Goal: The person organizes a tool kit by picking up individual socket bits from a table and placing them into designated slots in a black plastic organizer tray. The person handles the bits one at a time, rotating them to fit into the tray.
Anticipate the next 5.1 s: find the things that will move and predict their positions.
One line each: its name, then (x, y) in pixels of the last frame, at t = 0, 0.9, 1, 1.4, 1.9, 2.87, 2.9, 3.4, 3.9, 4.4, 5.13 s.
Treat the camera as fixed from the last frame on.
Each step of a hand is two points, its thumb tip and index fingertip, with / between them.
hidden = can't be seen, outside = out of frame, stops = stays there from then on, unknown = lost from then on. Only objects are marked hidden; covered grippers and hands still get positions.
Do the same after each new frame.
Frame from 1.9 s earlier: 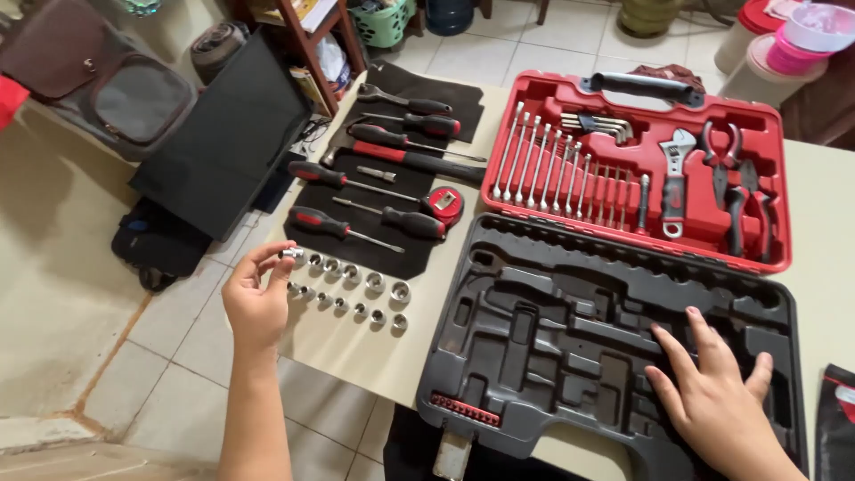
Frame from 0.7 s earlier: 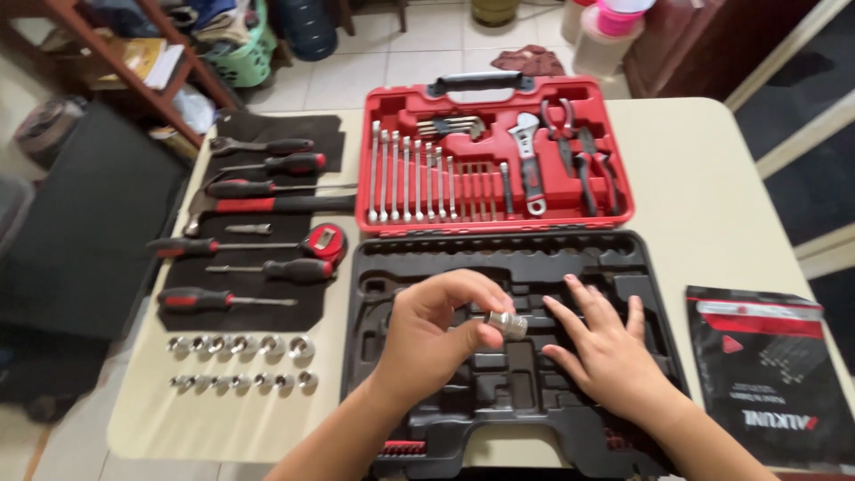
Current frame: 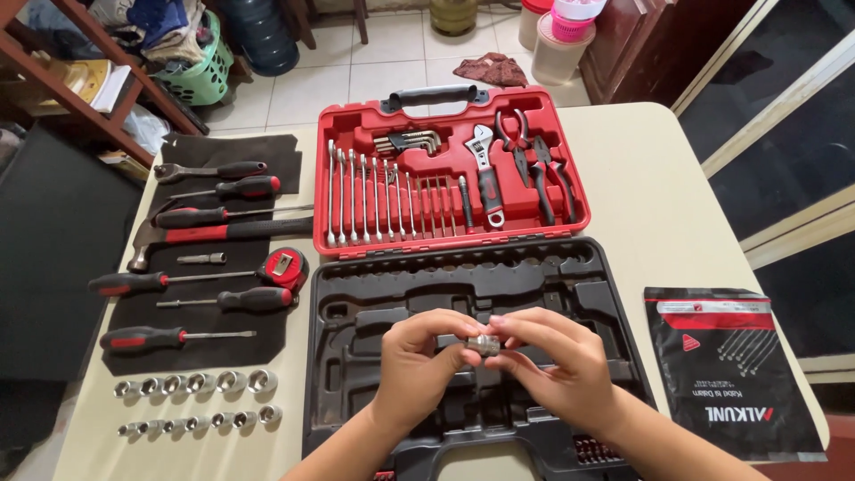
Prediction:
small chrome socket bit: (482, 345) (501, 363) (502, 364) (500, 367) (501, 367) (502, 367) (501, 367) (493, 352) (333, 266) hidden hidden
left hand: (483, 348)/(474, 336) (497, 361)/(496, 349) (497, 364)/(495, 353) (491, 373)/(491, 357) (491, 366)/(495, 353) (492, 361)/(497, 351) (491, 362)/(497, 351) (483, 345)/(488, 337) (325, 269)/(325, 250) (310, 271)/(321, 262) (303, 285)/(326, 274)
right hand: (491, 358)/(497, 323) (507, 375)/(515, 352) (503, 378)/(514, 352) (503, 387)/(513, 359) (503, 389)/(514, 362) (502, 374)/(510, 356) (501, 374)/(510, 356) (497, 366)/(505, 346) (490, 352)/(491, 334) (488, 349)/(487, 336) (480, 347)/(479, 333)

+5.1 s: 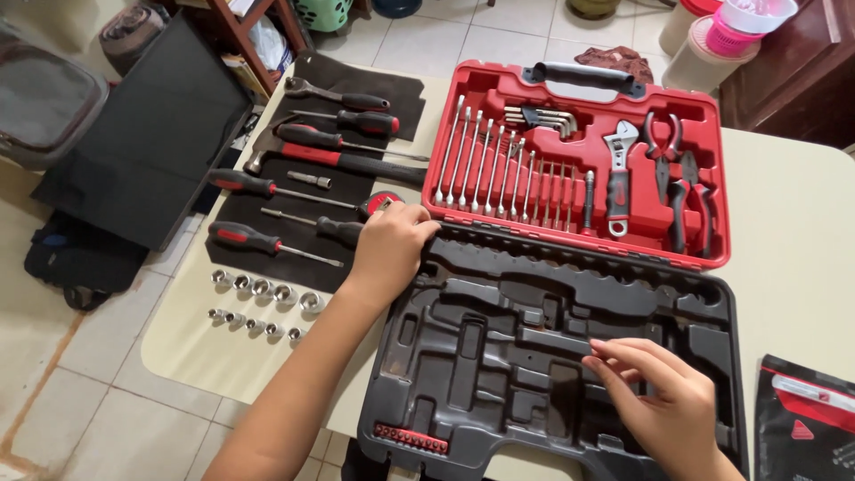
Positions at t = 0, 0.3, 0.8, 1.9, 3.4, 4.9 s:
left hand: (405, 237)/(430, 233) (410, 233)/(420, 239) (415, 232)/(418, 240) (400, 231)/(411, 248) (420, 225)/(427, 234) (471, 330)/(464, 307)
right hand: (590, 364)/(595, 350) (589, 359)/(594, 344) (588, 353)/(595, 343) (579, 353)/(585, 340) (574, 359)/(576, 347) (575, 357)/(571, 346)

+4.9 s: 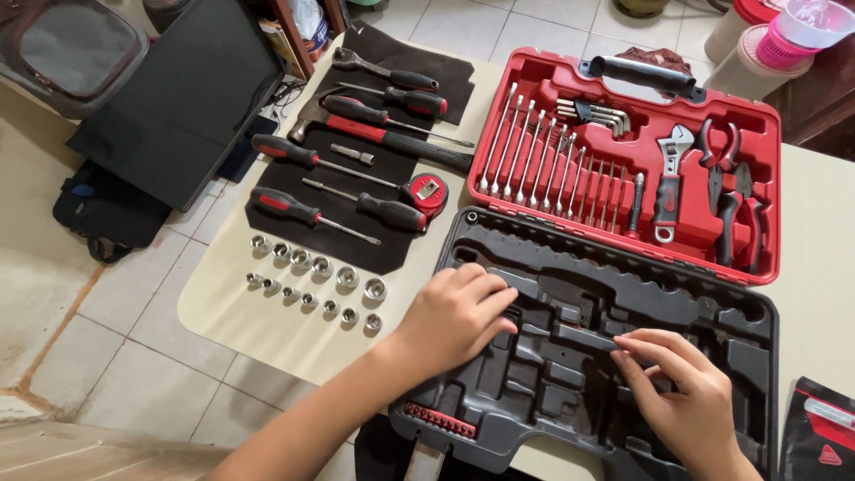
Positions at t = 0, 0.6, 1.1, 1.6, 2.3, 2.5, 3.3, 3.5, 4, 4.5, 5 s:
small chrome socket bit: (252, 279) (252, 279) (252, 279) (252, 279) (252, 279) (254, 279) (248, 267) (258, 255) (345, 255) (486, 318) (526, 345)
left hand: (516, 320)/(511, 296) (505, 363)/(502, 345) (499, 355)/(497, 343) (390, 289)/(386, 277) (231, 286)/(243, 259) (246, 292)/(251, 265) (245, 275)/(248, 251) (256, 262)/(254, 236) (354, 269)/(343, 218) (486, 323)/(511, 271) (538, 358)/(567, 304)
right hand: (619, 357)/(616, 346) (594, 375)/(594, 354) (592, 380)/(589, 361) (590, 375)/(589, 360) (591, 376)/(590, 357) (590, 374)/(589, 357) (592, 377)/(589, 359) (592, 376)/(589, 359) (591, 377)/(589, 360) (593, 376)/(591, 359) (596, 377)/(596, 359)

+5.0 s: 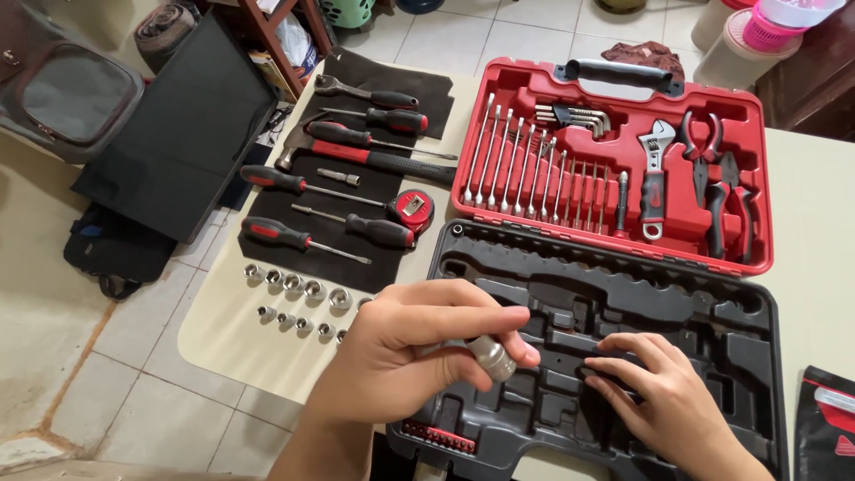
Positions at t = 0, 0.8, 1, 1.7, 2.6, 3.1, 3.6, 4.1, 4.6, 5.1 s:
small chrome socket bit: (492, 358) (521, 315) (535, 312) (628, 404) (636, 417) (631, 415) (618, 402) (619, 383) (527, 233) (471, 225)
left hand: (501, 371)/(523, 316) (522, 333)/(535, 296) (526, 320)/(549, 282) (615, 401)/(644, 365) (625, 430)/(647, 383) (621, 412)/(641, 383) (614, 402)/(626, 368) (593, 375)/(602, 360) (565, 391)/(566, 380) (552, 392)/(573, 386)
right hand: (590, 381)/(589, 362) (593, 380)/(593, 365) (598, 379)/(597, 355) (626, 413)/(642, 381) (618, 426)/(635, 392) (622, 419)/(635, 389) (613, 422)/(602, 375) (624, 393)/(616, 378) (533, 238)/(531, 226) (480, 227)/(472, 219)

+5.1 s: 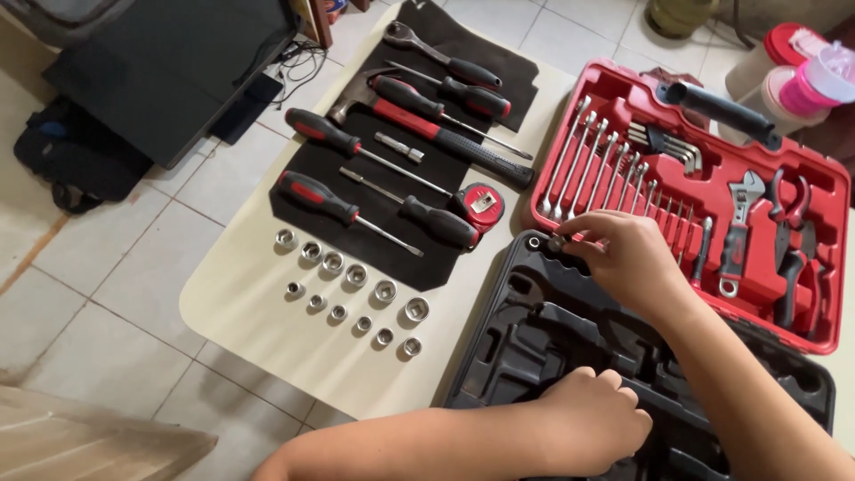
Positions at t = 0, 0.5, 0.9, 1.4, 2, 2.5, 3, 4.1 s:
left hand: (606, 440)/(624, 435) (610, 435)/(629, 432) (618, 437)/(626, 428) (618, 438)/(623, 430) (621, 442)/(628, 429) (638, 433)/(619, 415) (649, 417)/(631, 408) (644, 403)/(645, 366)
right hand: (568, 248)/(559, 238) (566, 250)/(554, 243) (564, 253)/(547, 252) (568, 247)/(552, 255) (598, 265)/(586, 251) (667, 368)/(672, 337) (650, 418)/(673, 372) (654, 395)/(674, 355)

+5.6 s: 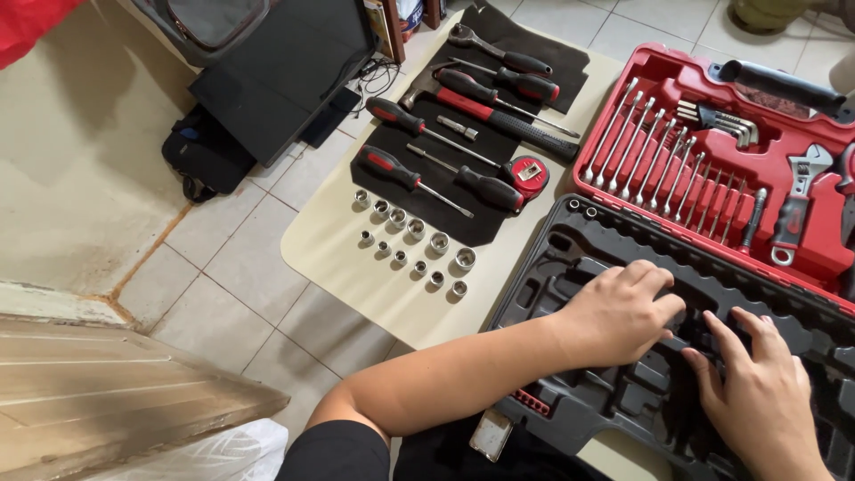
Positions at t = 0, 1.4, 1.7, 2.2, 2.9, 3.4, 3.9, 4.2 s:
small chrome socket bit: (366, 238) (370, 237) (369, 224) (472, 197) (719, 317) (728, 353) (751, 364) (755, 369)
left hand: (666, 334)/(670, 307) (367, 243)/(377, 225) (372, 233)/(376, 213) (482, 204)/(481, 182) (734, 320)/(745, 295) (735, 356)/(751, 321) (751, 375)/(769, 342) (752, 370)/(778, 342)
right hand: (690, 360)/(710, 316) (690, 356)/(711, 316) (691, 357)/(711, 316) (688, 355)/(709, 320) (701, 352)/(735, 319) (738, 364)/(761, 336) (773, 368)/(797, 352) (779, 370)/(805, 356)

